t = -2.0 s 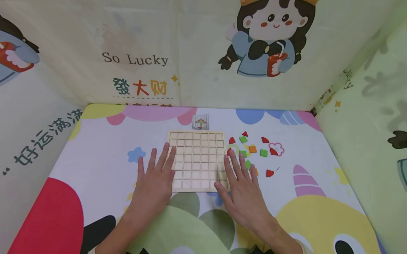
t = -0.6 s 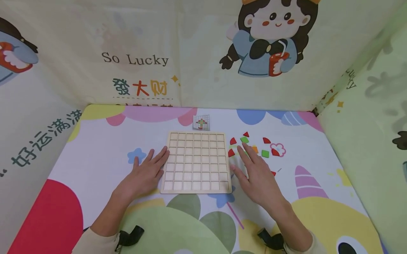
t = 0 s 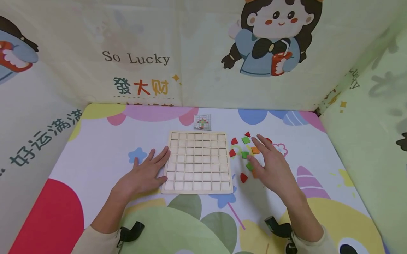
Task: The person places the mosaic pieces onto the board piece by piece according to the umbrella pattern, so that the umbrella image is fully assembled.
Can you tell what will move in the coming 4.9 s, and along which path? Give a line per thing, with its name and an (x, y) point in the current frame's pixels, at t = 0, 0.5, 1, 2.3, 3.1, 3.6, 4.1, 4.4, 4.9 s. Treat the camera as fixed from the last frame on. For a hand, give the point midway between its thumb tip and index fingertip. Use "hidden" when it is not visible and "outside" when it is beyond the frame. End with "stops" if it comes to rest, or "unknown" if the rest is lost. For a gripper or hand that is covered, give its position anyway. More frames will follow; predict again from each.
red triangle mosaic piece: (247, 134) (247, 134) (247, 134) (248, 135) (248, 135) (247, 131) (237, 132) (229, 133) (214, 134)
right hand: (251, 148) (257, 140) (256, 135) (249, 135) (249, 135) (248, 131) (238, 133) (230, 133) (214, 135)

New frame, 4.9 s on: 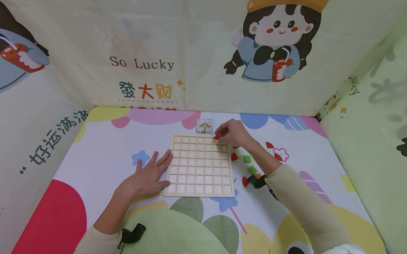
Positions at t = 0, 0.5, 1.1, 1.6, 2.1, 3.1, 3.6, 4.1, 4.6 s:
red triangle mosaic piece: (216, 138) (205, 139) (200, 140) stops
right hand: (216, 138) (204, 140) (200, 141) (201, 142) (200, 142) (200, 143) (202, 141) (214, 141) (233, 139)

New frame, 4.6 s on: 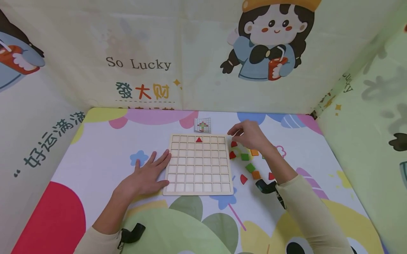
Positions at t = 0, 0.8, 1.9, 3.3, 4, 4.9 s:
red quarter-circle mosaic piece: (233, 144) (233, 144) (233, 145) (201, 146) (191, 146) (190, 147)
right hand: (230, 138) (233, 143) (234, 144) (201, 148) (193, 148) (190, 148)

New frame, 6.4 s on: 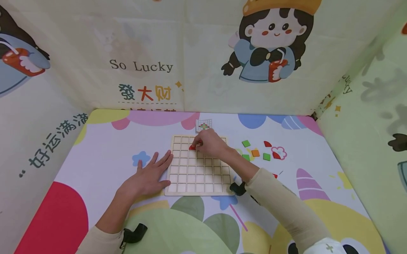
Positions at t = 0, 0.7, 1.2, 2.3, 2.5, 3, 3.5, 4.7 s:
right hand: (194, 149) (209, 147) (224, 147) (234, 155) (234, 156) (233, 157) (233, 158) (229, 154)

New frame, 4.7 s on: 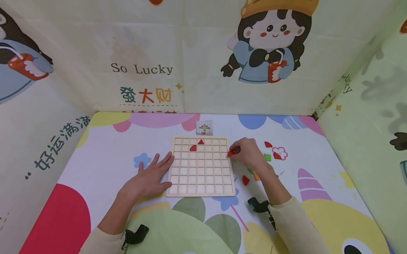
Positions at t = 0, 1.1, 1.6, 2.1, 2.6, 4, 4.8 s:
red quarter-circle mosaic piece: (230, 153) (199, 155) (186, 155) stops
right hand: (230, 155) (198, 158) (187, 158) (184, 158) (184, 158) (191, 154) (228, 144)

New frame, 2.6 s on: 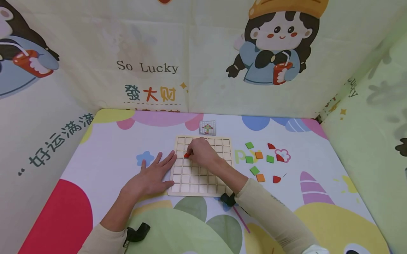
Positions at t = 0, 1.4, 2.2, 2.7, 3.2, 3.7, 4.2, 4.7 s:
right hand: (187, 158) (194, 154) (232, 145) (246, 141) (251, 145) stops

